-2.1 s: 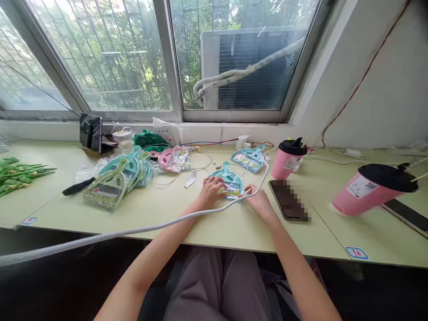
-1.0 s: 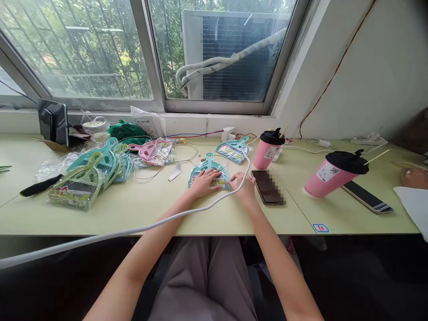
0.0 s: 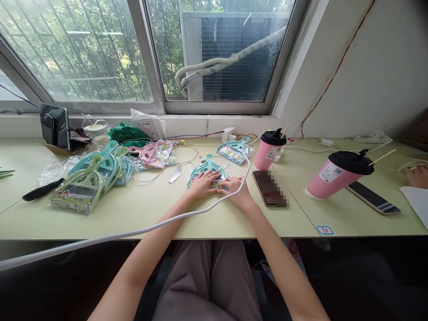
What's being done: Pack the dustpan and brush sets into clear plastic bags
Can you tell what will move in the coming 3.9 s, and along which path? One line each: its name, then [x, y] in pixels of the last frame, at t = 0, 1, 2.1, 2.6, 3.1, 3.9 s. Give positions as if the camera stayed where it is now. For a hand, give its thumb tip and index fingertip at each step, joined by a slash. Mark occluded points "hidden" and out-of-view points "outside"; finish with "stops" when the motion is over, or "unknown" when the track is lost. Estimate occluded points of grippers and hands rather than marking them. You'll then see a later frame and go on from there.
teal dustpan: [209, 172] [209, 172] [206, 179] [207, 178] [203, 185] [200, 188]
teal hand brush: [209, 173] [210, 173] [206, 180] [207, 179] [202, 185] [198, 188]
colorful paper label sleeve: [214, 185] [213, 186] [202, 187] [204, 187] [194, 193] [187, 190]
clear plastic bag: [209, 176] [211, 175] [209, 181] [209, 181] [204, 188] [203, 190]
left hand: [221, 190]/[222, 175] [212, 188]/[208, 188] [202, 203]/[209, 197] [197, 195]/[199, 199] [188, 194]/[186, 195] [185, 186]/[183, 180]
right hand: [219, 187]/[218, 186] [219, 188]/[216, 192] [208, 182]/[207, 172] [223, 168]/[223, 167] unknown

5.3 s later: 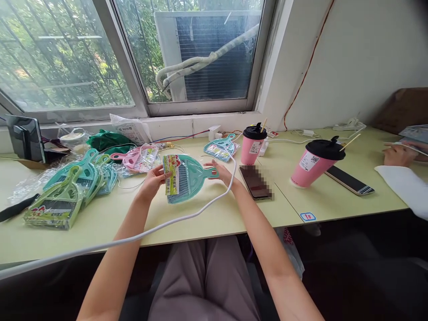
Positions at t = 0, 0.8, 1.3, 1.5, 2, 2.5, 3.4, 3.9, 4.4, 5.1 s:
teal dustpan: [189, 177] [180, 171] [158, 159] [181, 170] [188, 179] [187, 184] [182, 168] [181, 172] [176, 193] [179, 192]
teal hand brush: [185, 177] [177, 171] [158, 162] [180, 172] [189, 182] [188, 186] [183, 171] [183, 174] [179, 190] [182, 188]
colorful paper label sleeve: [171, 175] [162, 171] [144, 169] [165, 173] [179, 183] [197, 181] [224, 203] stops
clear plastic bag: [199, 176] [216, 159] [212, 159] [211, 159] [197, 160] stops
left hand: [173, 173]/[173, 164] [167, 170]/[162, 164] [151, 168]/[144, 164] [171, 172]/[165, 168] [167, 168]/[176, 172] [175, 171]/[176, 176] [163, 170]/[161, 168] [162, 176]/[168, 164] [175, 172]/[179, 170] [175, 171]/[180, 168]
right hand: [211, 160]/[204, 167] [224, 162]/[220, 163] unknown

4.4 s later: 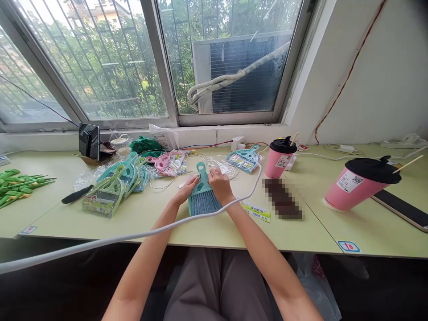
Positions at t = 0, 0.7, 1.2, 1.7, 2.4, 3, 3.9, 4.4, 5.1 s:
teal dustpan: [203, 198] [205, 197] [213, 185] [202, 180] [183, 192] [186, 193] [176, 192] stops
teal hand brush: [203, 195] [207, 194] [213, 188] [225, 186] [222, 195] [223, 194] [223, 194] [221, 188] [221, 176]
colorful paper label sleeve: [256, 211] [256, 211] [256, 211] [256, 211] [256, 211] [247, 213] [251, 219] [211, 195] [217, 187]
left hand: [201, 178]/[204, 176] [202, 177]/[206, 174] [197, 174]/[200, 174] [190, 172]/[191, 168] [183, 180]/[181, 180] [184, 178]/[183, 178] [218, 186]/[213, 184] [219, 184]/[214, 180] [212, 174]/[214, 170]
right hand: [212, 178]/[208, 178] [213, 178]/[212, 178] [197, 188]/[200, 188] [226, 170]/[225, 184] [213, 186]/[214, 187] [261, 222]/[266, 222] [264, 228]/[263, 222] [228, 197]/[226, 195] [230, 186]/[238, 171]

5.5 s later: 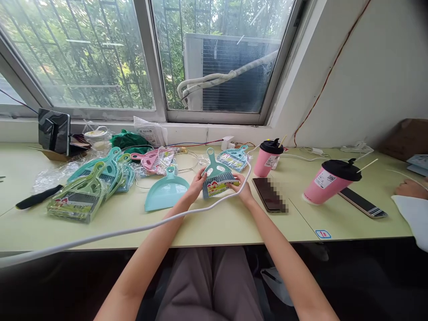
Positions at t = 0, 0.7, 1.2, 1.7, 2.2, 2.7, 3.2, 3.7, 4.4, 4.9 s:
colorful paper label sleeve: [221, 187] [222, 191] [220, 188] [223, 188] [224, 188] [222, 188] [223, 191] [222, 191] [223, 191] [229, 184]
left hand: [209, 172]/[209, 167] [218, 185]/[215, 172] [216, 186]/[215, 174] [216, 187]/[216, 174] [215, 186]/[217, 174] [214, 183]/[215, 172] [215, 182]/[213, 171] [214, 188]/[215, 171] [213, 177]/[212, 174] [209, 174]/[207, 172]
right hand: [227, 182]/[230, 175] [226, 184]/[229, 177] [230, 178]/[231, 174] [235, 177]/[234, 177] [236, 181]/[235, 180] [238, 178]/[234, 184] [230, 190]/[230, 186] [230, 190]/[228, 186] [231, 190]/[230, 185] [247, 178]/[244, 177]

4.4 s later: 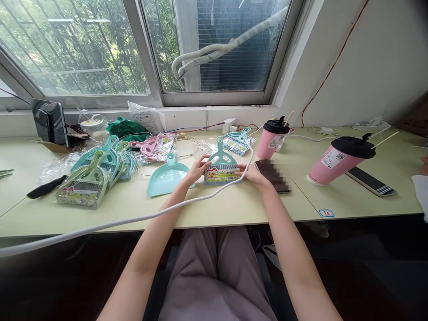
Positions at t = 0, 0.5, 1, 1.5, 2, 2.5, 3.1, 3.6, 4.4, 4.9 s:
colorful paper label sleeve: [223, 175] [228, 166] [222, 171] [220, 170] [221, 167] [220, 170] stops
left hand: [213, 161]/[212, 158] [209, 159]/[206, 157] [213, 161]/[211, 158] [209, 157]/[210, 159] [217, 170]/[210, 157] stops
right hand: [232, 174]/[231, 169] [248, 161]/[245, 160] [230, 164]/[232, 167] [231, 163]/[234, 167] [232, 166]/[236, 158] [231, 171]/[230, 166] [234, 165]/[230, 166] [233, 167]/[233, 168] [234, 166]/[232, 168] [234, 170]/[234, 168]

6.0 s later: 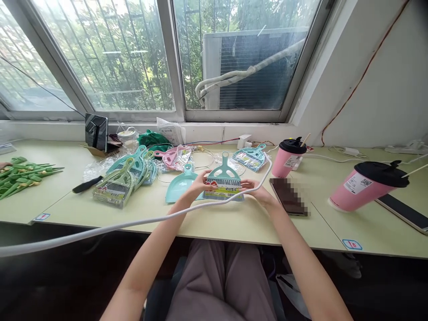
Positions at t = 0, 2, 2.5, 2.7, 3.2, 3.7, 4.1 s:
teal dustpan: [183, 186] [184, 184] [185, 184] [185, 184] [188, 184] [192, 185] [218, 182]
teal hand brush: [223, 179] [185, 180] [185, 180] [186, 181] [188, 180] [192, 180] [219, 177]
colorful paper label sleeve: [223, 187] [184, 188] [184, 190] [185, 189] [188, 189] [193, 190] [218, 189]
left hand: [218, 188]/[215, 171] [189, 181]/[183, 173] [187, 185]/[184, 173] [186, 187]/[184, 173] [186, 187]/[184, 173] [191, 185]/[187, 170] [218, 182]/[215, 166]
right hand: [239, 191]/[238, 184] [201, 184]/[198, 180] [203, 185]/[200, 180] [205, 184]/[203, 180] [196, 179]/[200, 171] [197, 187]/[199, 173] [222, 180]/[223, 168]

